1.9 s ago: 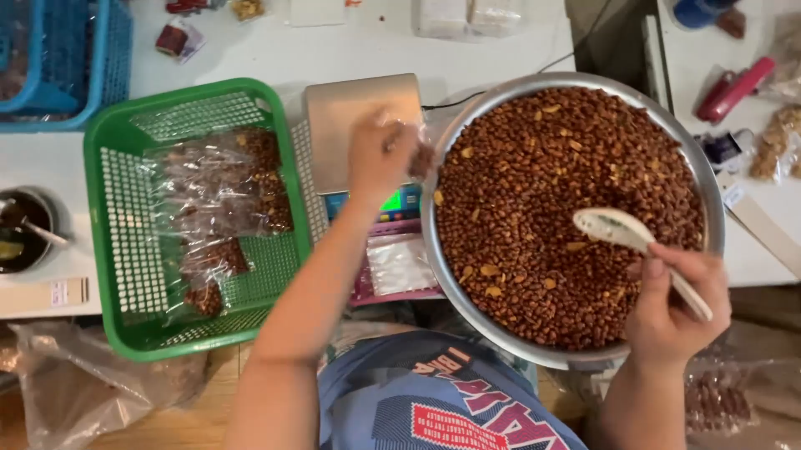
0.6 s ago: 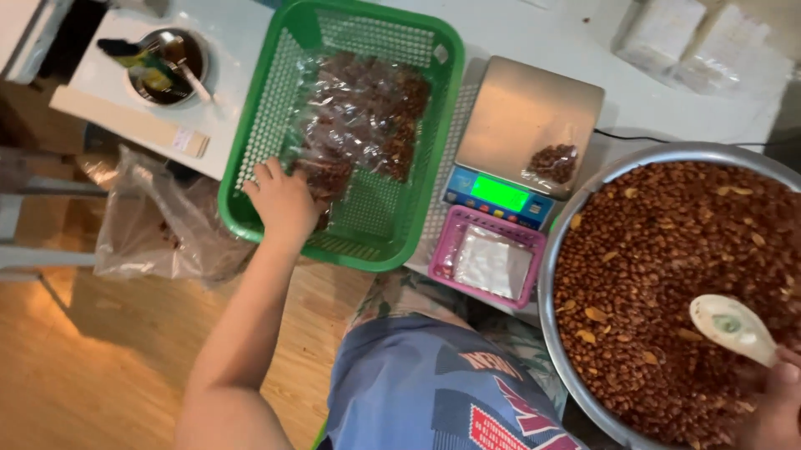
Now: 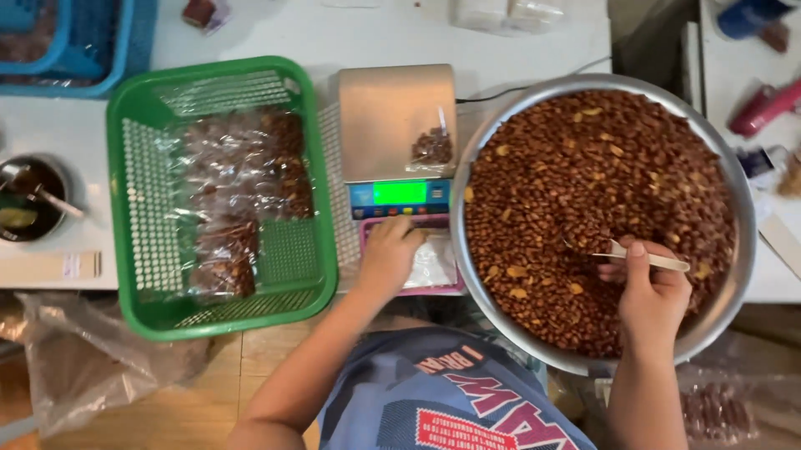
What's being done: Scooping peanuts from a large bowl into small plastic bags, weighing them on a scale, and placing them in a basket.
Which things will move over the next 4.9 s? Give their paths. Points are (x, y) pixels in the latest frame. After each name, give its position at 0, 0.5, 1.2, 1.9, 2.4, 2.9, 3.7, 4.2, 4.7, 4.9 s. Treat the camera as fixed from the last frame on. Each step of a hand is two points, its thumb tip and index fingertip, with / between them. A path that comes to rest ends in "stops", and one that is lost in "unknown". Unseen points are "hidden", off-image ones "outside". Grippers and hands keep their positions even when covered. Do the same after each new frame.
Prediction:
white plastic spoon: (622, 252) (632, 252) (649, 247) (604, 254) (613, 253) (677, 251) (633, 258) (692, 244) (596, 258) (599, 252)
small clear peanut bag: (432, 145) (432, 145) (432, 145) (421, 100) (510, 159) (545, 222) (526, 227) (577, 254) (413, 127) (414, 142)
small clear peanut bag: hidden (493, 233) (588, 248) (425, 143) (425, 143) (425, 143) (425, 143) (425, 143) (425, 143) (395, 82)
left hand: (421, 245)/(422, 235) (495, 234)/(493, 235) (605, 257)/(617, 214) (428, 96)/(417, 68) (527, 196)/(489, 117) (556, 256)/(546, 191) (530, 260)/(539, 206) (582, 263)/(590, 247) (423, 109)/(414, 98) (389, 78)/(397, 78)
right hand: (638, 245)/(624, 244) (675, 250)/(656, 253) (655, 266)/(647, 259) (617, 260)/(619, 254) (637, 255)/(627, 253) (710, 253)/(700, 254) (659, 258)/(648, 256) (697, 272)/(702, 268) (604, 269)/(609, 258) (614, 257)/(610, 255)

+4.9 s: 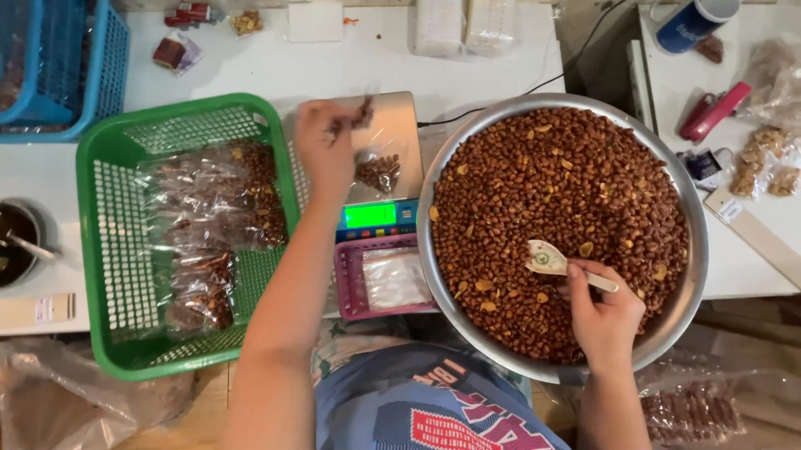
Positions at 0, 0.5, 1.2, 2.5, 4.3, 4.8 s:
white plastic spoon: (563, 265) (568, 266) (619, 256) (626, 227) hidden hidden
small clear peanut bag: (377, 170) (377, 170) (377, 170) (221, 296) hidden hidden
small clear peanut bag: (353, 117) (470, 204) (536, 269) (397, 172) stops
left hand: (349, 113)/(356, 113) (471, 224)/(464, 162) (543, 293)/(552, 252) (220, 299)/(223, 305) (225, 9)/(223, 6) (248, 7)/(245, 1)
right hand: (577, 269)/(574, 267) (588, 268)/(581, 266) (624, 285)/(626, 274) (643, 258)/(626, 216) unknown

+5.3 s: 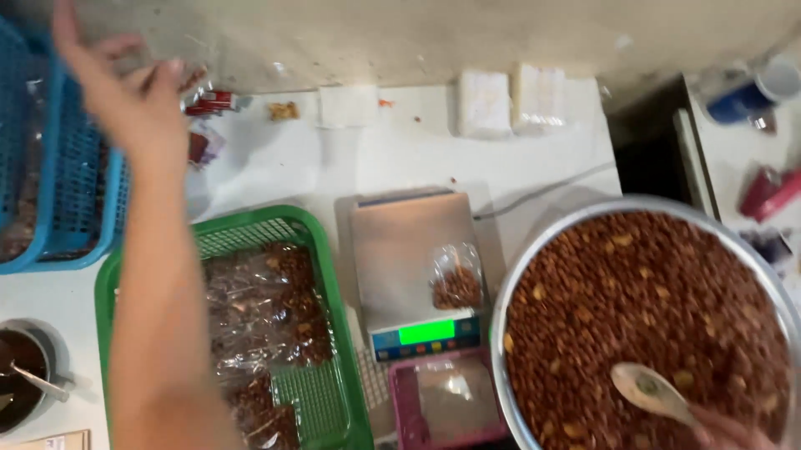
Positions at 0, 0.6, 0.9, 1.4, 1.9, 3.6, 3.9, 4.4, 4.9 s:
white plastic spoon: hidden (648, 384) (651, 371) (687, 379) (682, 389) hidden (647, 354) (680, 377) (677, 407)
small clear peanut bag: (456, 283) (456, 283) (456, 283) (456, 283) (456, 283) (259, 395) (249, 429) stops
small clear peanut bag: (182, 82) (516, 368) (551, 378) (579, 385) (632, 397) (424, 273) stops
small clear peanut bag: hidden hidden hidden hidden hidden hidden hidden (433, 344) (465, 358)
left hand: (178, 70)/(103, 25) (497, 355)/(510, 360) (545, 382)/(543, 369) (575, 383)/(571, 375) (629, 409)/(633, 375) (271, 381)/(232, 371) (434, 371)/(446, 345) (428, 355)/(431, 352) (468, 364)/(465, 360)

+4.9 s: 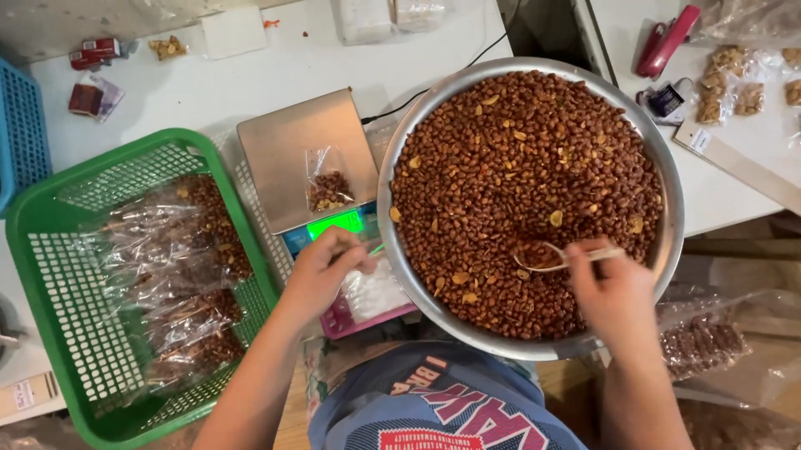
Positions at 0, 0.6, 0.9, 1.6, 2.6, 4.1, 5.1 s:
white plastic spoon: (561, 257) (562, 234) (570, 233) (605, 196) (569, 207) (558, 235) (570, 229)
small clear peanut bag: (328, 185) (328, 185) (328, 185) (328, 185) (228, 324) (194, 360) (194, 360)
small clear peanut bag: (373, 254) (432, 257) (463, 249) (462, 245) (335, 181) stops
small clear peanut bag: hidden hidden hidden hidden hidden (426, 264) (320, 168)
left hand: (366, 253)/(365, 251) (424, 262)/(422, 255) (456, 249)/(453, 244) (453, 239)/(463, 228) (220, 322)/(227, 309) (420, 270)/(412, 262) (328, 162)/(340, 165)
right hand: (568, 248)/(564, 254) (596, 223)/(576, 225) (613, 218)/(586, 222) (638, 213)/(628, 205) (602, 210)/(596, 204) (601, 225)/(576, 227) (590, 245)/(588, 234)

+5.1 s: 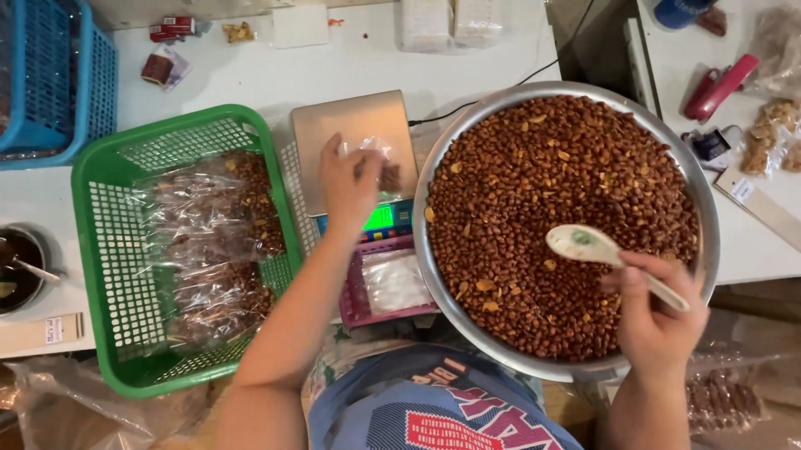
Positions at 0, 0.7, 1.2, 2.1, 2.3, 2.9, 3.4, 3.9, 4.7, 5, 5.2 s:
white plastic spoon: (607, 252) (572, 260) (604, 256) (633, 239) (634, 269) (576, 244) (593, 268) (561, 267) (602, 264) (578, 285) (579, 306)
small clear peanut bag: (388, 177) (389, 149) (516, 266) (255, 294) (251, 295) (241, 321) stops
small clear peanut bag: (367, 160) (372, 182) (372, 182) (372, 182) (372, 182) (372, 182) (372, 182) (372, 182) (353, 148) (499, 219) (530, 256)
small clear peanut bag: hidden hidden hidden hidden hidden hidden (464, 263) (518, 278) (375, 195) stops
left hand: (377, 155)/(386, 160) (375, 163)/(364, 145) (510, 290)/(530, 232) (254, 289)/(247, 281) (256, 271)/(232, 270) (388, 266)/(389, 265) (455, 265)/(455, 265) (542, 289)/(553, 253) (364, 142)/(366, 134) (484, 197)/(483, 198) (540, 270)/(539, 235)
right hand: (625, 271)/(624, 260) (593, 264)/(583, 260) (629, 287)/(622, 272) (666, 255)/(662, 245) (655, 268)/(661, 269) (607, 247)/(595, 243) (633, 271)/(614, 268) (584, 291)/(570, 282) (623, 283)/(620, 275) (592, 286)/(596, 279) (584, 297)/(579, 275)

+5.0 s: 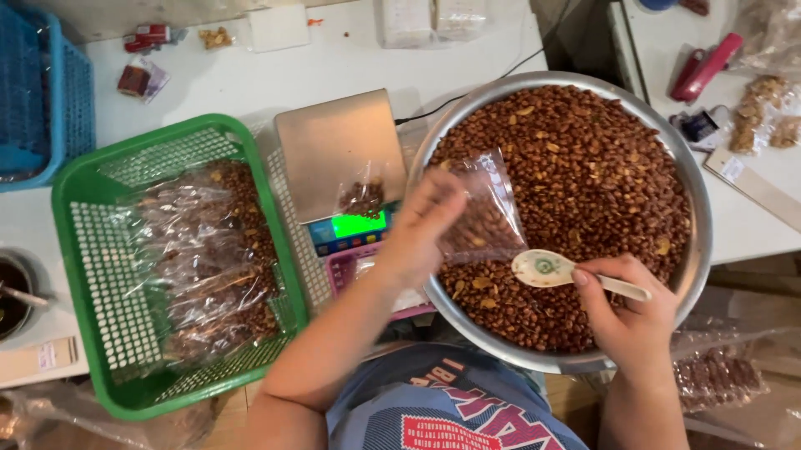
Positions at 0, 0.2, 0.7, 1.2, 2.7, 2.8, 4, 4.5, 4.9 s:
white plastic spoon: (566, 273) (567, 294) (567, 300) (571, 310) (577, 283) (566, 266) (569, 255) (633, 230) (599, 246)
small clear peanut bag: (482, 212) (516, 247) (533, 266) (534, 277) (224, 325) stops
small clear peanut bag: hidden hidden hidden hidden hidden hidden (499, 260) (442, 208) (339, 158)
left hand: (466, 191)/(464, 192) (527, 260)/(525, 225) (547, 265)/(560, 250) (556, 255)/(559, 270) (378, 280)/(374, 268) (396, 283)/(385, 258) (499, 254)/(512, 244) (440, 204)/(450, 212) (345, 152)/(337, 148)
right hand: (580, 273)/(583, 265) (573, 285)/(565, 263) (566, 288)/(552, 265) (573, 300)/(560, 263) (583, 266)/(601, 296) (573, 254)/(578, 260) (587, 255)/(574, 253) (660, 255)/(651, 250) (622, 258)/(619, 253)

